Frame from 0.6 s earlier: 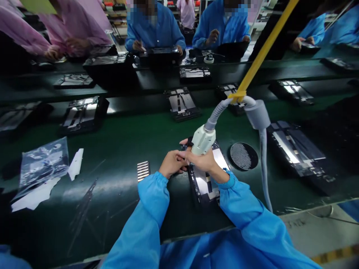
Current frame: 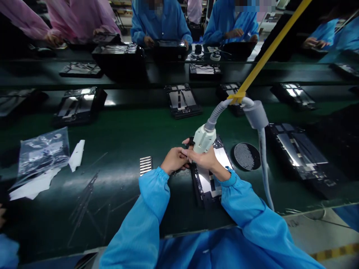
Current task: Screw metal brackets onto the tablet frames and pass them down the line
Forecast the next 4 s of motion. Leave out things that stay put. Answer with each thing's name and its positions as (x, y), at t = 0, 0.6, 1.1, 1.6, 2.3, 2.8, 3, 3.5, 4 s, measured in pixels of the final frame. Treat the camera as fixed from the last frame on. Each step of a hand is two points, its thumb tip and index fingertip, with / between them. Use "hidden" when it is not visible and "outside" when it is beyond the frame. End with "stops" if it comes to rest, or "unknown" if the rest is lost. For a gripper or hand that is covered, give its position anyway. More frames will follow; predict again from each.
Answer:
white electric screwdriver: (204, 140) (228, 147) (274, 144) (269, 145) (209, 133) (206, 133) (204, 134) (211, 136) (299, 191)
black tablet frame with silver panels: (210, 170) (210, 170) (210, 170) (210, 170) (210, 170) (210, 170) (210, 170) (210, 168) (200, 166)
left hand: (190, 159)/(189, 156) (177, 175)/(168, 174) (182, 181)/(171, 180) unknown
right hand: (181, 151)/(183, 144) (208, 151)/(207, 142) (251, 143)/(251, 138) (248, 144)/(249, 139) (188, 144)/(190, 137) (182, 143)/(185, 136) (181, 144)/(185, 137) (189, 146)/(191, 139) (282, 222)/(261, 211)

